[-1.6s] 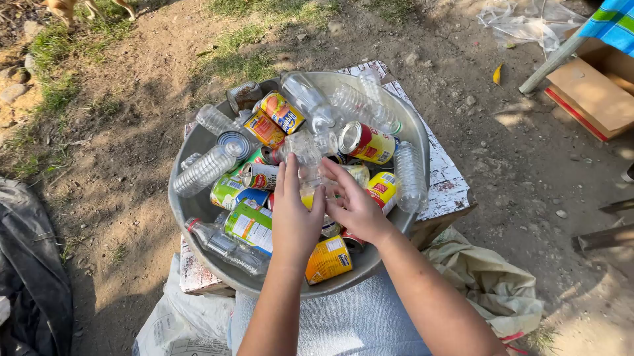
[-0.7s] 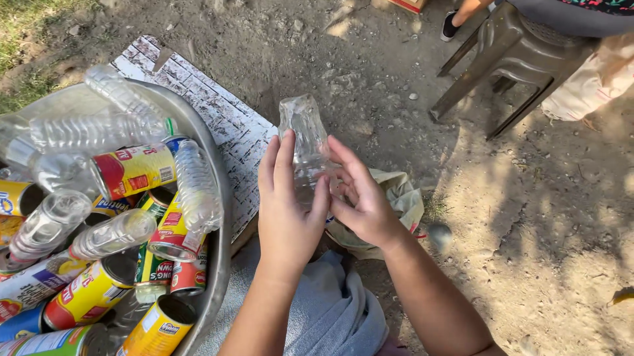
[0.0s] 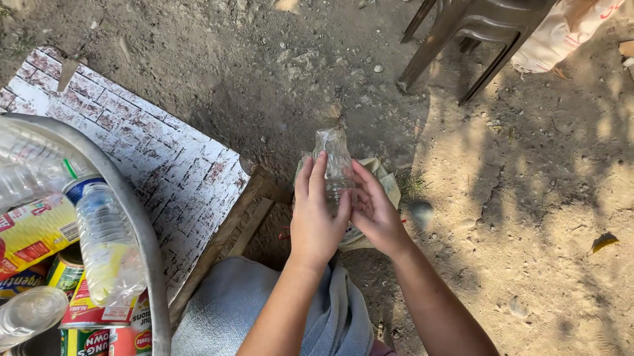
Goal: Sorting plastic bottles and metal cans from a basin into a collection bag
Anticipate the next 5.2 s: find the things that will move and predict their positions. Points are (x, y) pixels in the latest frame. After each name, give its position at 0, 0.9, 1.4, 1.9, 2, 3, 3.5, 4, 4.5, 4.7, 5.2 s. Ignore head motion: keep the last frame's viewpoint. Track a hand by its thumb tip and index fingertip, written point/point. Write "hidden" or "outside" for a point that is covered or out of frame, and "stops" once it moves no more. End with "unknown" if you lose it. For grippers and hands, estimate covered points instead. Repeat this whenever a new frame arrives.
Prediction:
clear crumpled plastic bottle: (335, 168) (363, 188) (362, 199) (363, 202) (363, 201) (361, 197) (371, 208) stops
left hand: (347, 197)/(321, 151) (369, 203)/(355, 173) (365, 210)/(355, 191) (366, 215)/(357, 203) (367, 216)/(358, 204) (368, 213)/(364, 202) (363, 213)/(361, 199) (299, 269)/(274, 231) outside outside outside
right hand: (349, 213)/(355, 164) (367, 217)/(377, 186) (365, 221)/(375, 199) (365, 220)/(375, 203) (365, 219)/(374, 202) (366, 220)/(369, 199) (360, 217)/(361, 197) (313, 254)/(302, 206) outside outside outside

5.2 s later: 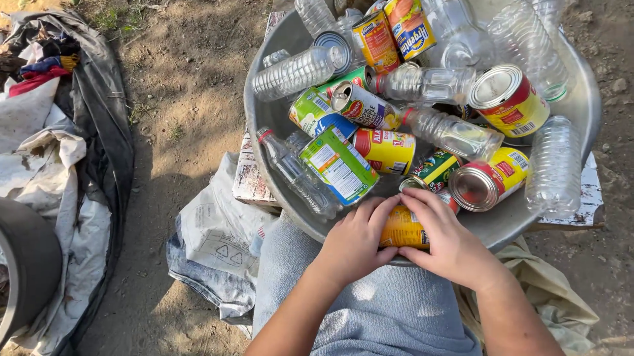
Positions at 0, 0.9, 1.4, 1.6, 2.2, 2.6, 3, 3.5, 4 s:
small orange-yellow can: (403, 226) (400, 230) (404, 229) (405, 230) (405, 228) (384, 232) (312, 244) (275, 241) (270, 232)
left hand: (392, 253)/(393, 197) (384, 254)/(388, 204) (387, 254)/(392, 201) (387, 256)/(392, 203) (391, 255)/(398, 204) (365, 260)/(374, 204) (294, 273)/(294, 221) (261, 262)/(258, 226) (265, 215)/(269, 205)
right hand: (403, 250)/(399, 195) (402, 255)/(395, 198) (402, 256)/(400, 195) (403, 257)/(400, 198) (403, 255)/(400, 191) (382, 260)/(373, 193) (309, 270)/(297, 207) (276, 258)/(261, 209) (268, 244)/(268, 206)

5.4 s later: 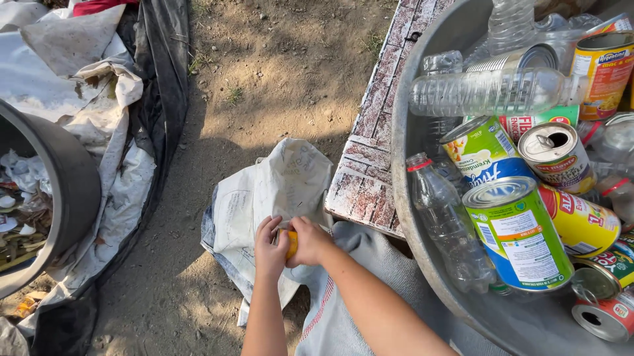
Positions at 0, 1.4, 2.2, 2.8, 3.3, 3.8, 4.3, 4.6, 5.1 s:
small orange-yellow can: (288, 243) (305, 294) (309, 278) (284, 292) (291, 292) (301, 284) (291, 308) (284, 288) (288, 273)
white woven sack: (269, 208) (258, 232) (263, 251) (263, 255) (265, 260) (282, 264) (277, 271) (281, 274) (272, 264)
left hand: (286, 233)/(280, 218) (263, 302)/(256, 307) (262, 328)/(235, 335) (275, 284)/(280, 282) (282, 282)/(286, 283) (303, 265)/(274, 285) (300, 309)/(270, 302) (286, 280)/(276, 279) (274, 270)/(286, 271)
right hand: (290, 265)/(291, 230) (317, 319)/(297, 288) (293, 285)/(307, 282) (285, 287)/(287, 277) (313, 262)/(315, 263) (347, 250)/(353, 252) (325, 239)/(329, 237) (333, 233)/(338, 236) (273, 293)/(285, 254)

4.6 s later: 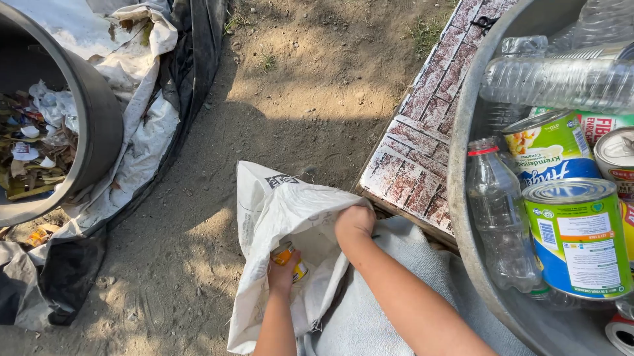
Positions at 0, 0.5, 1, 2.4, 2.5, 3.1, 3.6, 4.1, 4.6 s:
small orange-yellow can: (289, 262) (296, 248) (296, 241) (300, 226) stops
clear bottle with red neck ring: (503, 218) (503, 218) (503, 218) (503, 218) (503, 218) (503, 218) (503, 218) (511, 191) (497, 172)
white woven sack: (292, 247) (285, 236) (285, 236) (295, 239) (293, 237) (323, 234) stops
left hand: (297, 254)/(287, 251) (287, 241)/(298, 245) (286, 235)/(279, 236) (305, 277)/(301, 270) (304, 272)/(302, 263) (306, 232)/(308, 217) (465, 241)/(461, 214) (481, 217)/(454, 182) (477, 202)/(446, 167)
right hand: (352, 216)/(355, 220) (284, 264)/(299, 228) (297, 253)/(304, 223) (332, 275)/(331, 270) (331, 275)/(332, 274) (321, 265)/(317, 256) (513, 273)/(515, 255) (545, 252)/(568, 220) (487, 223)/(516, 190)

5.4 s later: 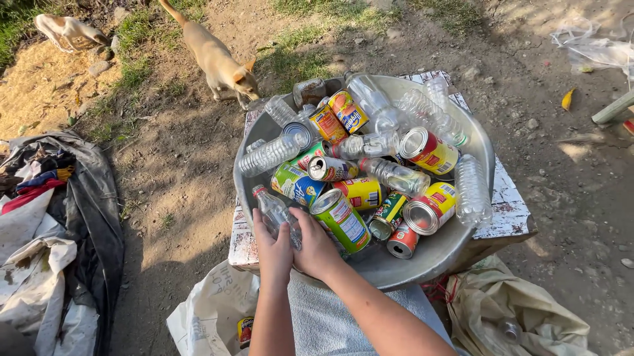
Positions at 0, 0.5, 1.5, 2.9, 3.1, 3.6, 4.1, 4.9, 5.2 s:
clear bottle with red neck ring: (278, 216) (280, 214) (378, 201) (555, 237) (567, 244) (586, 261) (572, 282) (553, 306) (544, 313)
left hand: (283, 225)/(251, 209) (282, 226)/(258, 211) (377, 226)/(347, 196) (540, 261)/(519, 216) (552, 271)/(537, 225) (565, 285)/(555, 241) (562, 302)/(554, 261) (546, 324)/(537, 288) (540, 332)/(530, 296)
right hand: (287, 242)/(291, 206) (292, 237)/(289, 207) (379, 235)/(386, 204) (525, 265)/(543, 241) (533, 273)/(554, 250) (556, 289)/(577, 271) (545, 309)/(566, 295) (535, 332)/(553, 321) (525, 337)/(540, 327)

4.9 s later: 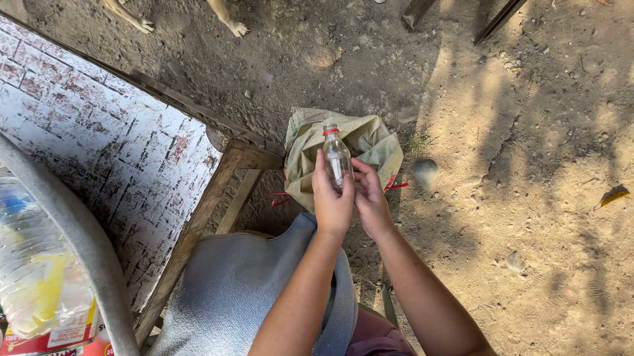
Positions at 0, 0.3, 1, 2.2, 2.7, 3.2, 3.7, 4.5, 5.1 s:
clear bottle with red neck ring: (337, 161) (343, 162) (351, 166) (353, 160) (334, 211) (294, 319) outside hidden hidden
left hand: (348, 178)/(318, 151) (356, 179)/(327, 153) (359, 182)/(340, 162) (358, 174)/(346, 156) (342, 197)/(327, 175) (254, 320)/(217, 276) outside outside outside
right hand: (350, 189)/(355, 160) (355, 188)/(358, 164) (355, 185)/(362, 167) (355, 178)/(363, 167) (340, 199)/(338, 190) (266, 270)/(256, 249) outside outside outside

